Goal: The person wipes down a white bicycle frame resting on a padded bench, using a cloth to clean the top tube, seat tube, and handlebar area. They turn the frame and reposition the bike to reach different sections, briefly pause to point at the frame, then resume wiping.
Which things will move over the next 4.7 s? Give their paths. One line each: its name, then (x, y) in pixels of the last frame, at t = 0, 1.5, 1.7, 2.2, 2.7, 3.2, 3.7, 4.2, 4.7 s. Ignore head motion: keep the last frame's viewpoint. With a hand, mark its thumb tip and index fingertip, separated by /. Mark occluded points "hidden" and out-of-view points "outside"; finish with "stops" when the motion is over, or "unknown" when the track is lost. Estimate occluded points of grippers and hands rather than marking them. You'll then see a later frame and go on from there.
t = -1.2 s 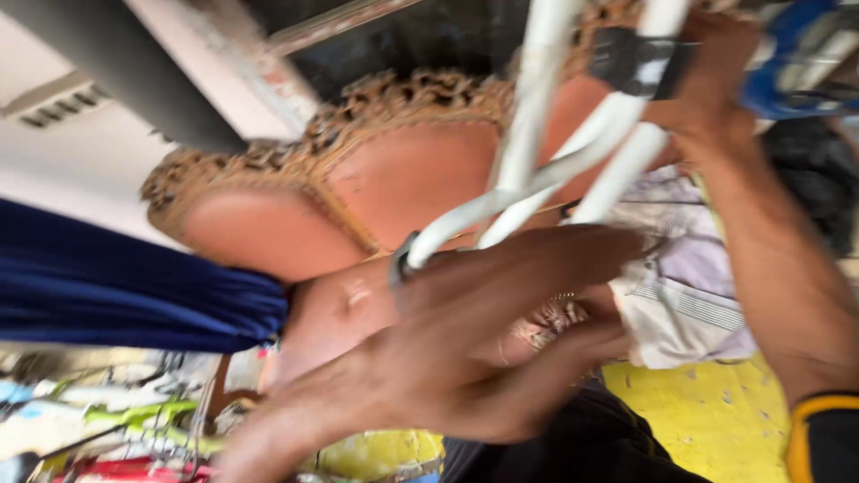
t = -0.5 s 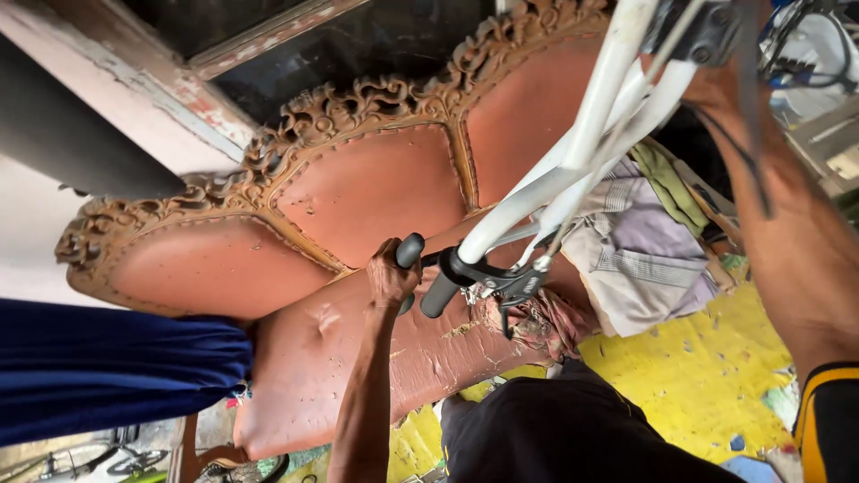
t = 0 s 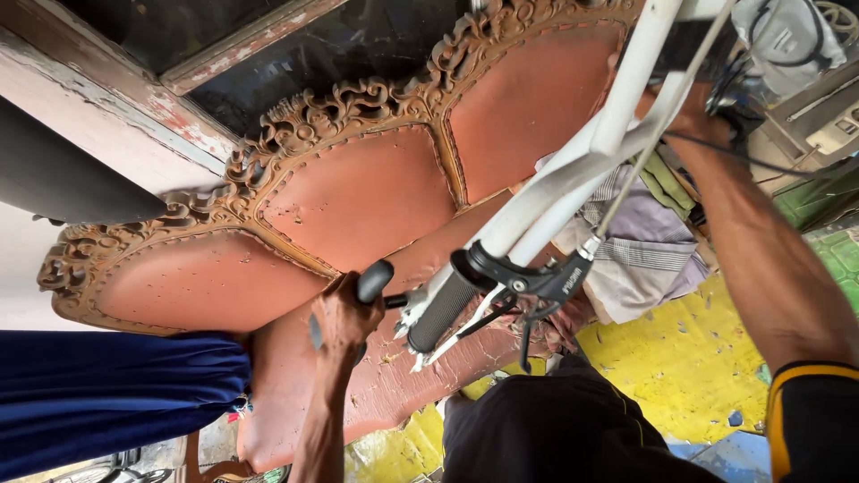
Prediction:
white bicycle frame: (550, 221) (541, 228) (531, 237) (531, 237) (527, 244) (550, 213) (552, 211) (559, 218) (552, 225)
left hand: (371, 288)/(363, 290) (405, 283)/(394, 281) (407, 281)/(396, 282) (416, 292)/(406, 289) (397, 302)/(385, 295) (414, 277)/(404, 273) (423, 271)/(412, 269) (434, 291)/(421, 278) (444, 302)/(412, 268)
right hand: (618, 78)/(630, 51) (644, 179)/(656, 164) (649, 243)/(648, 238) (621, 150)/(631, 138) (673, 153)/(666, 124) (702, 99)/(693, 67) (700, 108)/(694, 73) (716, 121)/(709, 104) (777, 226)/(775, 213)

